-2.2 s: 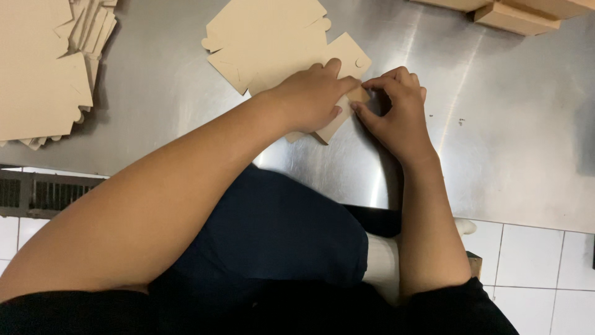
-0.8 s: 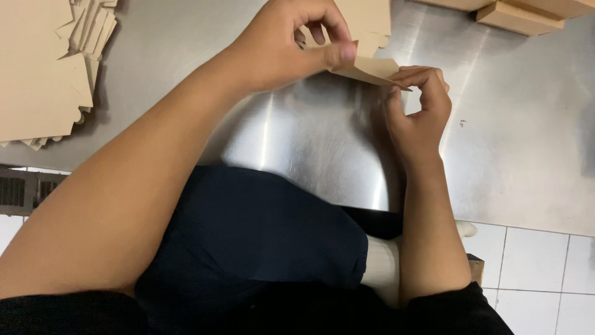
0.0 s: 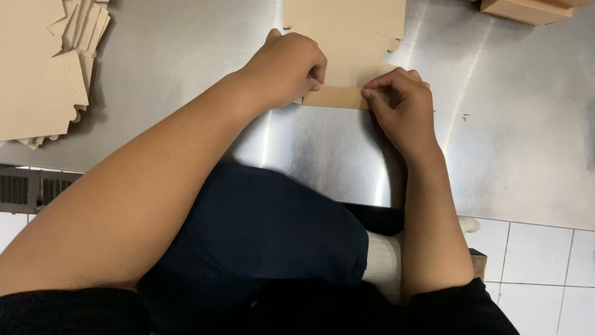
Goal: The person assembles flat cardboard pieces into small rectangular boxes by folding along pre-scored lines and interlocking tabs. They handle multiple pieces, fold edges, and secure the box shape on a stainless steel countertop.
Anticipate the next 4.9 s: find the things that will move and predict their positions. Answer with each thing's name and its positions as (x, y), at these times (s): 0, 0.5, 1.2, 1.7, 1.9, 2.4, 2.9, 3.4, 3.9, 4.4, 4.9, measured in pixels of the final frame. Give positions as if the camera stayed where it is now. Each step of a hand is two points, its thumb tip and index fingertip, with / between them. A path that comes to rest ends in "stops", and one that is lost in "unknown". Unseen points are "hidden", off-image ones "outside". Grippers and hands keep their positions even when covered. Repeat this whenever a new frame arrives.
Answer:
left hand: (312, 83)/(312, 93) (326, 101)/(337, 106) (343, 105)/(339, 105) (355, 99)/(340, 96) (320, 108)/(320, 90) (298, 112)/(301, 93) (292, 101)/(302, 96) (294, 102)/(305, 90) (297, 106)/(309, 88) (323, 83)/(308, 82) (306, 119)/(314, 81)
right hand: (367, 93)/(368, 92) (370, 97)/(380, 95) (374, 92)/(378, 90) (372, 104)/(380, 88) (375, 105)/(380, 89) (341, 106)/(367, 78) (362, 101)/(397, 72) (379, 93)/(382, 74) (378, 94)/(378, 78) (387, 102)/(388, 103) (375, 103)/(399, 66)

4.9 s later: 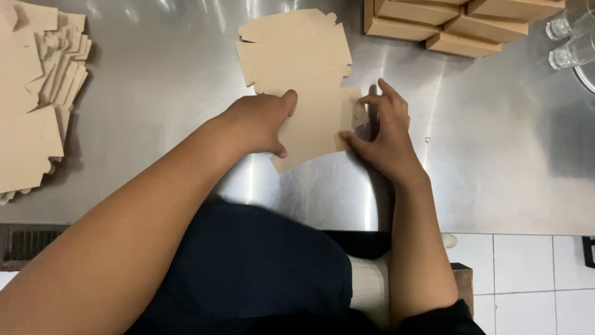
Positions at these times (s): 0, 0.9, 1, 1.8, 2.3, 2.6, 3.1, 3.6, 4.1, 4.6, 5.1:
flat die-cut cardboard box blank: (302, 86) (313, 90) (303, 78) (310, 92) (312, 97) (311, 103) (308, 106) (304, 106) (310, 106) (308, 108) (315, 105)
left hand: (282, 154)/(286, 119) (293, 129)/(303, 115) (297, 129)/(316, 107) (296, 138)/(307, 93) (303, 137)/(306, 97) (302, 136)/(302, 99) (290, 140)/(302, 100) (288, 141)/(303, 98) (283, 135)/(303, 99) (287, 146)/(301, 103) (305, 147)/(304, 94)
right hand: (345, 135)/(362, 102) (353, 120)/(360, 101) (356, 119)/(365, 96) (322, 154)/(321, 138) (323, 135)/(328, 124) (330, 146)/(328, 122) (312, 146)/(321, 122) (293, 142)/(313, 123) (329, 150)/(329, 130) (336, 151)/(329, 128) (335, 152)/(330, 128)

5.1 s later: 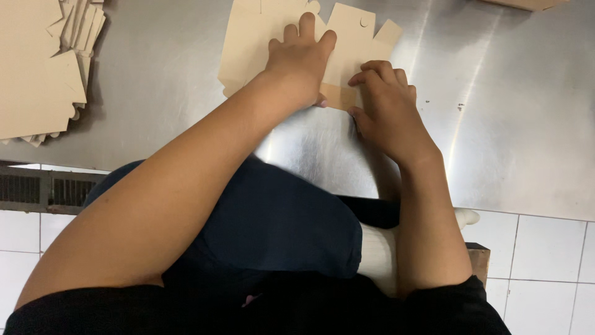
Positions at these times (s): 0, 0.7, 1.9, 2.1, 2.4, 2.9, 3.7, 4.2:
flat die-cut cardboard box blank: (337, 60) (316, 71) (335, 86) (331, 88) (327, 86) (326, 87) (330, 66) (366, 81)
left hand: (322, 107)/(326, 48) (274, 95)/(304, 60) (286, 88)/(291, 68) (285, 84)/(294, 65) (280, 79)/(294, 65) (305, 124)/(318, 69) (289, 127)/(322, 72) (308, 107)/(324, 87)
right hand: (355, 111)/(350, 85) (308, 137)/(307, 116) (319, 163)/(311, 127) (319, 171)/(309, 128) (313, 151)/(310, 131) (326, 112)/(327, 112) (311, 133)/(321, 103) (298, 131)/(323, 102)

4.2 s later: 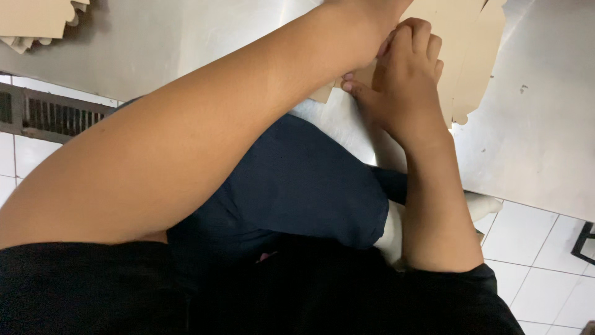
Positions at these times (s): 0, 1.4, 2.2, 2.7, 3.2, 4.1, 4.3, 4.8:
flat die-cut cardboard box blank: (446, 37) (405, 21) outside outside outside outside stops
left hand: (363, 59)/(389, 36) (346, 17)/(356, 11) outside (375, 19)/outside (394, 47)/outside (400, 23)/outside stops
right hand: (345, 86)/(386, 55) (398, 91)/(405, 53) (427, 28)/(443, 40) (443, 30)/(454, 5) (474, 19)/(496, 5) (410, 32)/(470, 9) (450, 22)/(502, 10) (405, 28)/(451, 8)

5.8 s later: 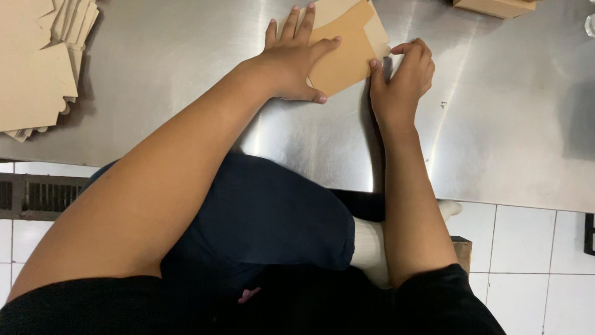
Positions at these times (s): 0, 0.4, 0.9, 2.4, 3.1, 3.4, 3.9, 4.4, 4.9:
flat die-cut cardboard box blank: (338, 54) (336, 47) (348, 48) (352, 77) (352, 80) (347, 72) (340, 74) (338, 68) (340, 72)
left hand: (323, 104)/(338, 38) (317, 101)/(308, 16) (340, 31)/(332, 35) (298, 119)/(308, 121) (323, 92)/(318, 99) (327, 90)/(322, 84) (318, 85)/(321, 76) (326, 76)/(326, 69) (328, 78)/(326, 68)
right hand: (377, 61)/(396, 53) (388, 64)/(395, 51) (414, 76)/(398, 55) (401, 81)/(403, 65) (406, 71)/(396, 54) (346, 91)/(346, 84) (325, 100)/(335, 82) (323, 89)/(338, 91) (332, 108)/(342, 99)

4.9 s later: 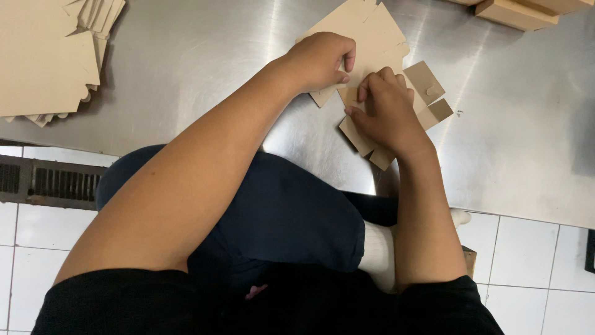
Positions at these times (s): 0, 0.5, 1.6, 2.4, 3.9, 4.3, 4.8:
flat die-cut cardboard box blank: (361, 74) (371, 85) (368, 88) (347, 93) (347, 84) stops
left hand: (347, 80)/(346, 70) (348, 84)/(345, 79) (343, 98)/(373, 67) (357, 75)/(345, 22) (334, 68)/(321, 8) (335, 71)/(315, 28) (332, 76)/(344, 30)
right hand: (350, 110)/(361, 102) (399, 74)/(409, 58) (394, 81)/(388, 70) (372, 94)/(394, 62) (373, 84)/(401, 57) (376, 80)/(411, 51) (399, 74)/(417, 49)

